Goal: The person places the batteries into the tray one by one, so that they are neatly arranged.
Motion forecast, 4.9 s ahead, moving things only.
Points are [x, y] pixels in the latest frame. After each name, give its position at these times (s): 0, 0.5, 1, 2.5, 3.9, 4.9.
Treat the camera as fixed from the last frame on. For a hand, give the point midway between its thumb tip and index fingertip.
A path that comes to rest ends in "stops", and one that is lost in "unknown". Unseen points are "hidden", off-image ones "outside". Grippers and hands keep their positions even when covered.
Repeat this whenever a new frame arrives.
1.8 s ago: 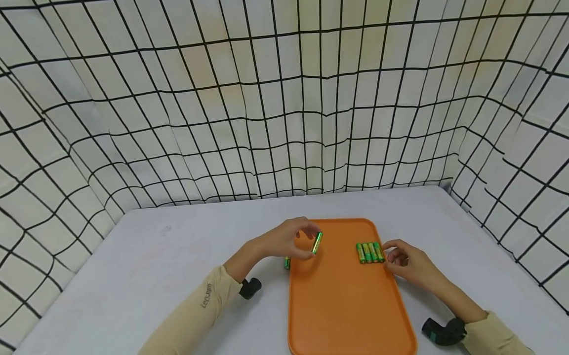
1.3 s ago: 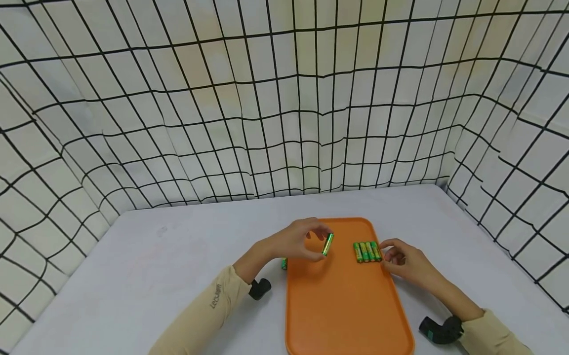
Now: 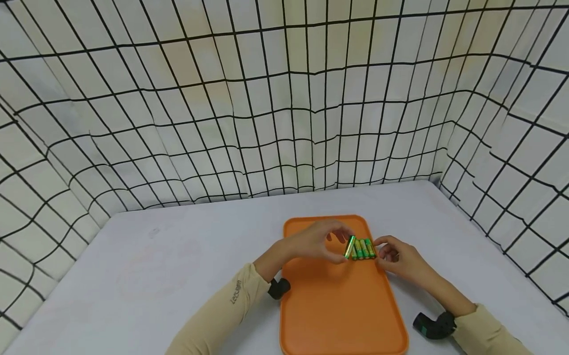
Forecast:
left hand: [338, 248] [339, 248] [335, 249] [336, 249] [322, 236] [285, 239]

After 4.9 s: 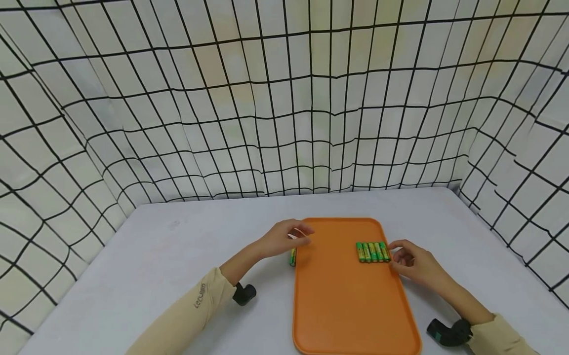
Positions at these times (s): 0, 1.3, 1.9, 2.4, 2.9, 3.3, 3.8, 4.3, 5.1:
green and yellow battery: [293, 256] [294, 256] [294, 254] [294, 255] [295, 251] [305, 244] [317, 244] [329, 243] [349, 245]
left hand: [300, 237] [284, 256] [284, 256] [283, 257] [285, 253] [294, 246] [307, 245] [318, 244] [337, 248]

